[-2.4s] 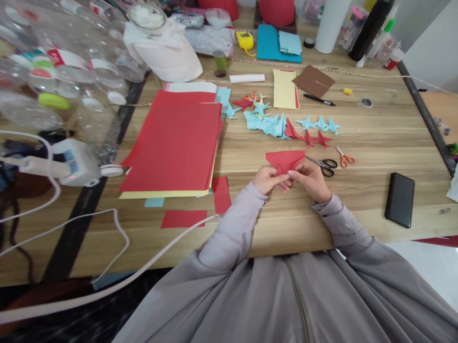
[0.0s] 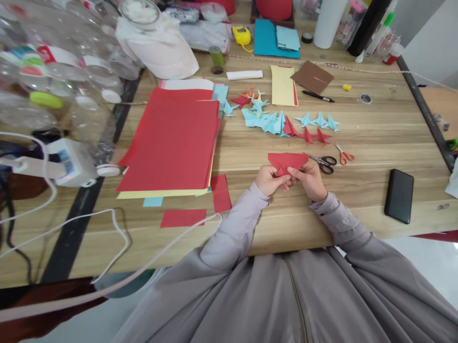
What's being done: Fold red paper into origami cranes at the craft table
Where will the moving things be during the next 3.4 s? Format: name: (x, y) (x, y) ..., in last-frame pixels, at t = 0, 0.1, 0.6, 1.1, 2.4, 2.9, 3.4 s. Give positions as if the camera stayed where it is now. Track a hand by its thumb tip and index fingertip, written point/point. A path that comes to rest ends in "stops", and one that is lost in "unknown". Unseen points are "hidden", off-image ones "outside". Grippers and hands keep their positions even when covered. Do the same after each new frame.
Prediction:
left hand: (298, 177)/(290, 180) (298, 178)/(290, 181) (299, 180)/(291, 182) (297, 175)/(285, 179) (293, 176)/(288, 182) (295, 173)/(288, 180) (287, 165)/(284, 177)
right hand: (286, 168)/(294, 177) (286, 168)/(293, 177) (294, 159)/(295, 174) (285, 167)/(295, 177) (291, 164)/(292, 177) (291, 163)/(293, 176) (286, 167)/(288, 178)

